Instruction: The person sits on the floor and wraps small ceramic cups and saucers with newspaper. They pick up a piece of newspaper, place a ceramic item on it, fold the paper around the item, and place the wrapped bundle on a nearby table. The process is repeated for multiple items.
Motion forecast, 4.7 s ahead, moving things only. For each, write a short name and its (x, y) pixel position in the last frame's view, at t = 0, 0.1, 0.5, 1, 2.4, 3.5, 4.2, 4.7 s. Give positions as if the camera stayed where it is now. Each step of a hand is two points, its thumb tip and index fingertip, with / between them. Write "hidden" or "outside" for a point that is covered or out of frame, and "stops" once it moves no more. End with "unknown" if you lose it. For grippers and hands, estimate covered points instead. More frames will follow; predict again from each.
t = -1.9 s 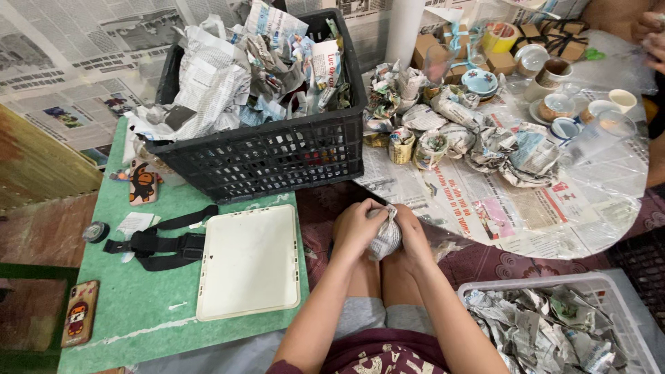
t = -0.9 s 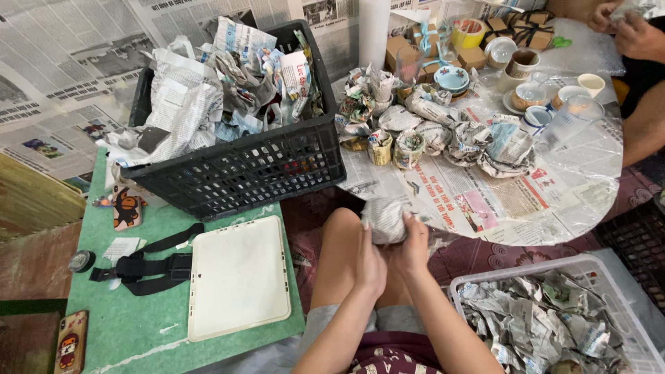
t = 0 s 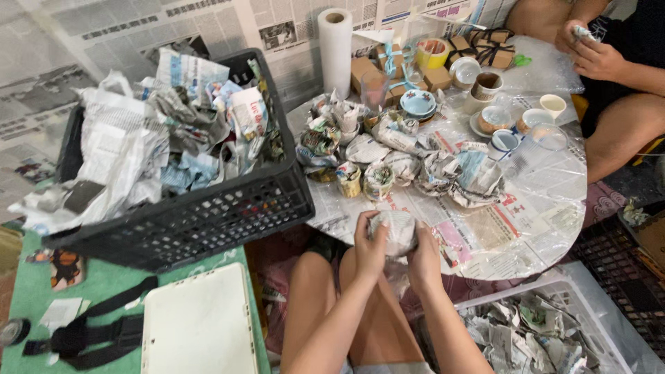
round newspaper-wrapped bundle: (396, 233) (404, 225) (456, 132) (443, 138) (451, 140) stops
small clear glass: hidden hidden hidden hidden (443, 129) (434, 188) (450, 230) (455, 241)
left hand: (385, 223)/(380, 216) (399, 217)/(393, 209) (417, 166)/(406, 148) (405, 181)/(407, 172) (407, 183)/(408, 170) (419, 202)/(419, 176) (411, 239)/(415, 228) (443, 283)/(444, 279)
right hand: (421, 224)/(413, 220) (426, 215)/(416, 213) (475, 118)/(469, 124) (438, 121)/(458, 126) (447, 127)/(459, 119) (447, 185)/(449, 175) (455, 242)/(463, 222) (470, 314)/(471, 321)

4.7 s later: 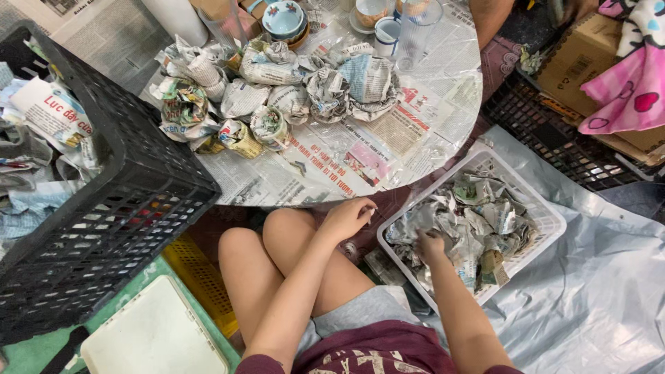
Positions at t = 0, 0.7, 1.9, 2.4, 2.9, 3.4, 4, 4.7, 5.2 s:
newspaper sheet with blue headline: hidden hidden hidden hidden hidden (423, 244) (433, 216) (285, 259) (266, 267)
bunch of crumpled newspaper scraps: (457, 223) (479, 226) (462, 209) (446, 238) (449, 217) (471, 209) stops
left hand: (371, 213)/(372, 208) (385, 216)/(385, 211) (420, 252)/(408, 229) (399, 243)/(400, 237) (399, 259)/(405, 255) (396, 253)/(403, 249) (399, 246)/(398, 231) (291, 279)/(290, 257) (236, 299)/(237, 288)
right hand: (414, 222)/(418, 226) (472, 235)/(490, 238) (500, 212)/(505, 211) (433, 273)/(427, 246) (414, 251)/(399, 241) (428, 242)/(426, 236) (440, 221)/(443, 219) (320, 263)/(317, 260) (308, 250)/(308, 249)

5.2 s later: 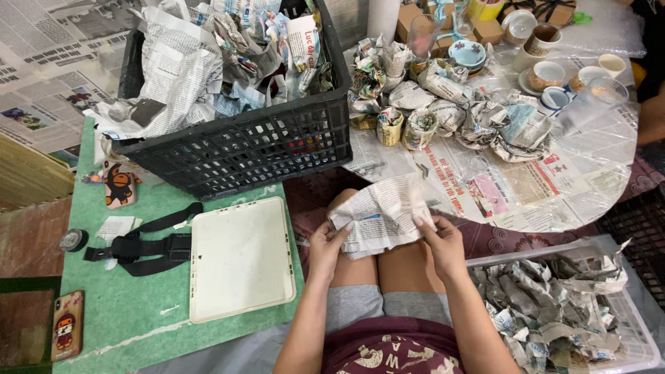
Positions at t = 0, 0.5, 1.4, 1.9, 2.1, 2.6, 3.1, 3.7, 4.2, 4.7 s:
newspaper sheet with blue headline: (380, 216) (394, 227) (401, 215) (387, 204) (388, 205) (375, 209) (366, 217) (365, 218) (364, 221) (365, 207)
small clear glass: (486, 197) (486, 197) (486, 197) (486, 197) (480, 182) (456, 183) (381, 206) (364, 220) hidden hidden
left hand: (348, 225)/(348, 221) (381, 251)/(373, 216) (392, 211)/(383, 196) (411, 227)/(402, 193) (410, 228)/(401, 193) (399, 230)/(383, 198) (378, 250)/(361, 212) (347, 239)/(337, 211) (373, 274)/(379, 247) (364, 234)/(359, 222)
right hand: (421, 221)/(419, 222) (425, 219)/(425, 234) (419, 231)/(415, 239) (450, 210)/(449, 215) (461, 181)/(492, 172) (453, 179)/(456, 171) (381, 215)/(385, 198) (371, 234)/(367, 218) (376, 230)/(372, 215) (380, 224)/(373, 217)

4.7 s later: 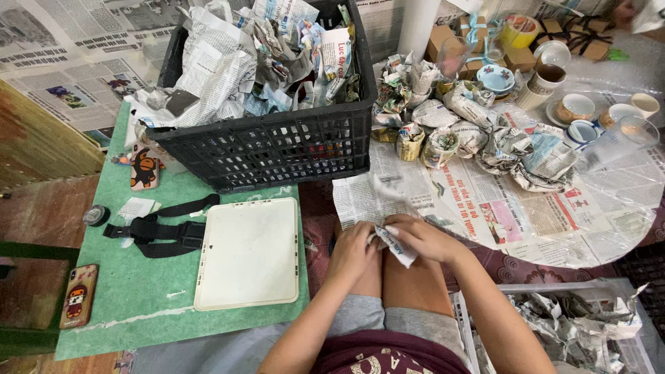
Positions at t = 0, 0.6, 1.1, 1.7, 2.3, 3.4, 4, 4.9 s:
newspaper sheet with blue headline: (378, 216) (372, 210) (370, 210) (369, 206) (363, 220) (364, 231) (375, 235) (362, 229)
left hand: (375, 243)/(371, 231) (376, 225)/(366, 205) (378, 251)/(375, 231) (371, 235)/(370, 217) (369, 241)/(366, 230) (369, 239)/(365, 234) (377, 238)/(369, 231) (343, 238)/(333, 228)
right hand: (391, 235)/(386, 227) (389, 228)/(391, 215) (393, 237)/(387, 218) (384, 243)/(381, 216) (380, 250)/(378, 226) (384, 252)/(379, 235) (392, 249)/(385, 235) (392, 244)/(387, 220)

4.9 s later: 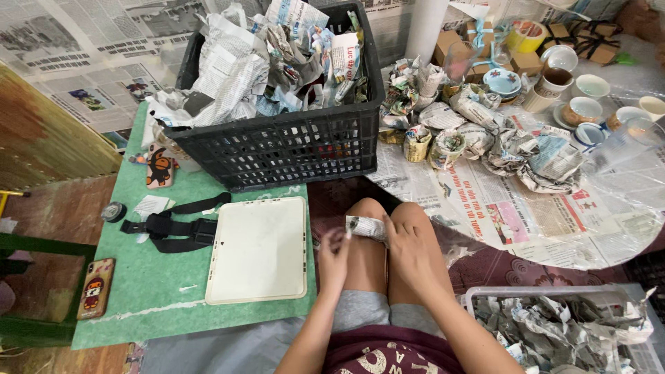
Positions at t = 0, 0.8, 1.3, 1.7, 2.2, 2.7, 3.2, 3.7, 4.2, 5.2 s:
newspaper sheet with blue headline: (367, 228) (381, 232) (378, 231) (378, 233) (377, 233) (375, 235) (377, 235) (374, 231) (380, 230) (380, 243)
left hand: (348, 236)/(339, 226) (380, 236)/(374, 229) (374, 242)/(370, 231) (370, 236)/(368, 227) (368, 238)/(364, 229) (366, 238)/(364, 232) (367, 240)/(367, 232) (354, 232)/(354, 221) (389, 239)/(381, 219) (372, 238)/(376, 232)
right hand: (396, 241)/(391, 218) (385, 245)/(391, 225) (383, 246)/(389, 227) (381, 245)/(389, 227) (381, 245)/(388, 228) (381, 249)/(386, 230) (387, 247)/(382, 223) (387, 246)/(384, 225) (391, 246)/(390, 225) (392, 253)/(387, 233)

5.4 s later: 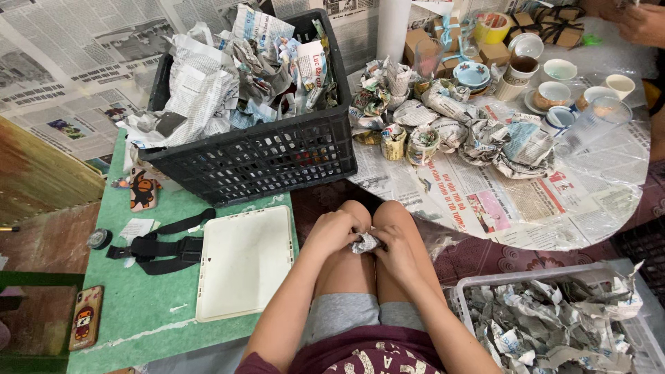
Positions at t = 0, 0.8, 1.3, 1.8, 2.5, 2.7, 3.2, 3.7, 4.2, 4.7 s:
newspaper sheet with blue headline: (365, 243) (362, 238) (365, 240) (384, 228) (494, 90) (481, 100) stops
left hand: (356, 237)/(361, 232) (359, 250)/(356, 243) (369, 244)/(365, 229) (397, 227)/(390, 198) (430, 158)/(438, 146) (427, 160)/(435, 150) (435, 163)/(443, 151) (438, 155)/(442, 143) (439, 162)/(445, 154) (439, 162)/(445, 158)
right hand: (377, 251)/(370, 232) (375, 249)/(370, 230) (373, 247)/(369, 229) (389, 242)/(392, 228) (505, 106)/(505, 92) (490, 119)/(486, 106) (481, 118)/(483, 115) (515, 98)/(520, 97) (533, 115)/(536, 118) (539, 112)/(536, 108)

